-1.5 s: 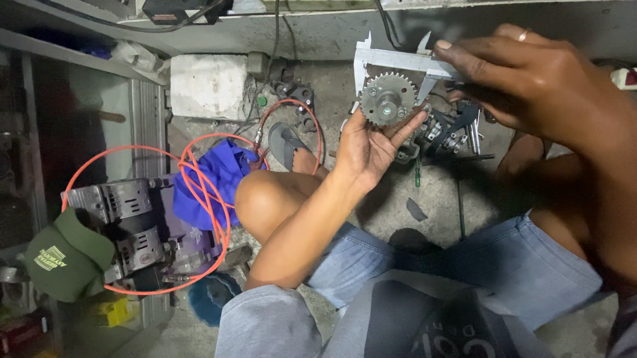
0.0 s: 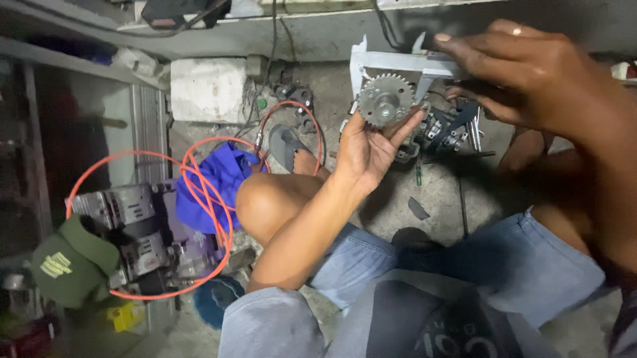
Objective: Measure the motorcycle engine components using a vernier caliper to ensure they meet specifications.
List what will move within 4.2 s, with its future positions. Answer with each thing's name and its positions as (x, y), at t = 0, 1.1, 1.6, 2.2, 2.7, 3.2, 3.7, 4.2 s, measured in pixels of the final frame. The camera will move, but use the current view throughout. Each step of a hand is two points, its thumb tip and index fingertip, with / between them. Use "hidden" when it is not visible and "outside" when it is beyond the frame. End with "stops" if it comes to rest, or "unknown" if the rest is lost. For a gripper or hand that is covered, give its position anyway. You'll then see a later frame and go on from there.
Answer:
silver vernier caliper: (420, 64) (433, 67) (435, 67) (434, 70) (434, 71) (436, 71) (442, 63) (453, 51)
steel camshaft with sprocket: (385, 100) (386, 105) (387, 107) (388, 109) (388, 110) (388, 110) (391, 110) (396, 107)
left hand: (377, 105)/(391, 93) (381, 109)/(390, 98) (383, 111)/(392, 102) (385, 112)/(391, 107) (384, 113)/(392, 105) (385, 113)/(393, 105) (386, 113)/(399, 103) (388, 109)/(405, 97)
right hand: (461, 94)/(438, 41) (463, 86)/(446, 23) (463, 87)/(449, 24) (465, 90)/(445, 29) (465, 91)/(445, 28) (465, 92)/(447, 28) (470, 86)/(462, 24) (488, 80)/(483, 14)

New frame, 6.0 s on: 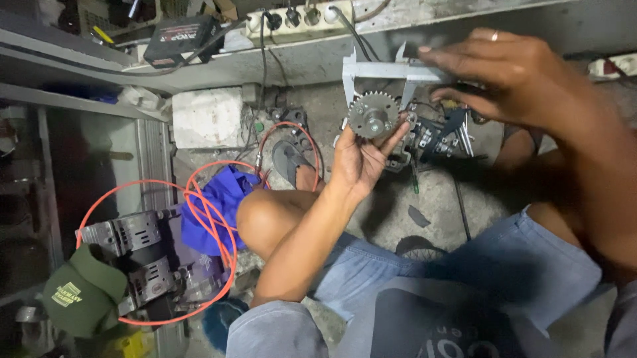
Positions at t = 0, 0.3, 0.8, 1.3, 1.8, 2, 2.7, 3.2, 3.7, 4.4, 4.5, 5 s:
silver vernier caliper: (410, 72) (430, 56) (449, 101) (455, 115) (435, 141) (431, 145) (424, 168) stops
steel camshaft with sprocket: (373, 115) (371, 114) (376, 133) (346, 126) (355, 130) (361, 131) (381, 140) (381, 142) (381, 146) (394, 176) (396, 179) (403, 187)
left hand: (365, 117)/(382, 106) (356, 111)/(374, 101) (376, 130)/(385, 124) (333, 118)/(361, 115) (346, 121)/(365, 119) (366, 133)/(374, 128) (386, 161)/(382, 155) (388, 161)/(382, 156) (388, 166)/(382, 160) (385, 197)/(388, 187) (386, 200)/(390, 190) (393, 205)/(391, 189)
right hand: (444, 97)/(423, 57) (451, 76)/(467, 57) unknown

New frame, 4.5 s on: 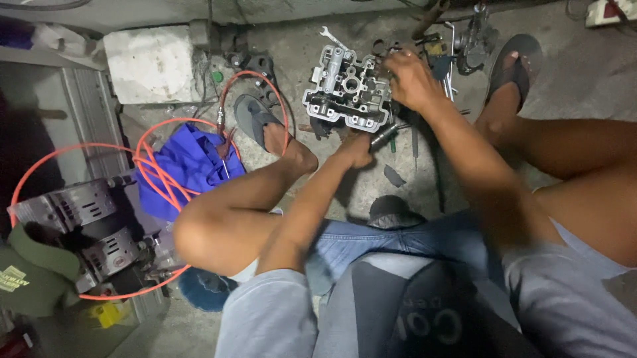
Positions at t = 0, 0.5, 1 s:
steel camshaft with sprocket: (380, 138) (387, 145) (369, 151)
left hand: (369, 161)/(373, 151) (376, 164)/(374, 147) (354, 163)/(365, 147)
right hand: (398, 80)/(383, 62) (394, 81)/(389, 75) (391, 76)/(400, 74)

